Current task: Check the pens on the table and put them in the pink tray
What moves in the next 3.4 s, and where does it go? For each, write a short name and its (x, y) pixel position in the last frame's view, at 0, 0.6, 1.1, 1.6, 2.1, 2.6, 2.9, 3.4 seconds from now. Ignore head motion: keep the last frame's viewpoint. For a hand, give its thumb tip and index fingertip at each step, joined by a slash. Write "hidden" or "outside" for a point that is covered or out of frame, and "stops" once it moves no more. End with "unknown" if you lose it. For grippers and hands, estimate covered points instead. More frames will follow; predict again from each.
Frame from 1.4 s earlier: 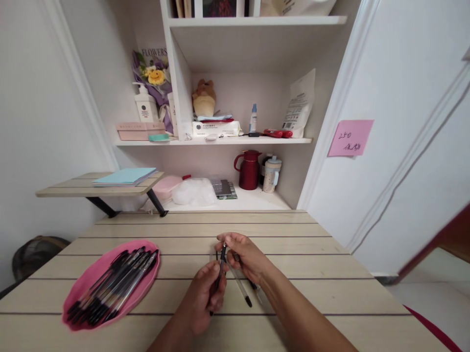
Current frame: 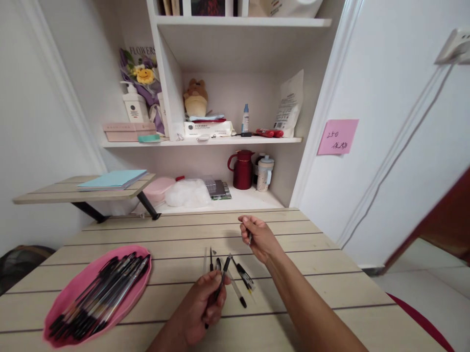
clear pen barrel with black grip: (220, 286) (218, 290) (222, 294) (222, 296) (224, 296) (224, 294) (226, 298) (232, 302)
thin black ink refill: (239, 241) (246, 225) (259, 278) (256, 284) (256, 284) hidden hidden hidden
left hand: (222, 274)/(227, 283) (224, 277)/(228, 285) (230, 278)/(225, 284) (229, 281)/(226, 285) (231, 282)/(227, 286) (231, 282)/(227, 283) (233, 285)/(230, 287) (236, 295)/(234, 299)
right hand: (241, 221)/(240, 224) (258, 212)/(258, 216) (242, 262)/(249, 264) (250, 259)/(250, 264) (250, 250)/(253, 255) (224, 260)/(232, 267) (225, 262)/(232, 269) (234, 252)/(237, 259)

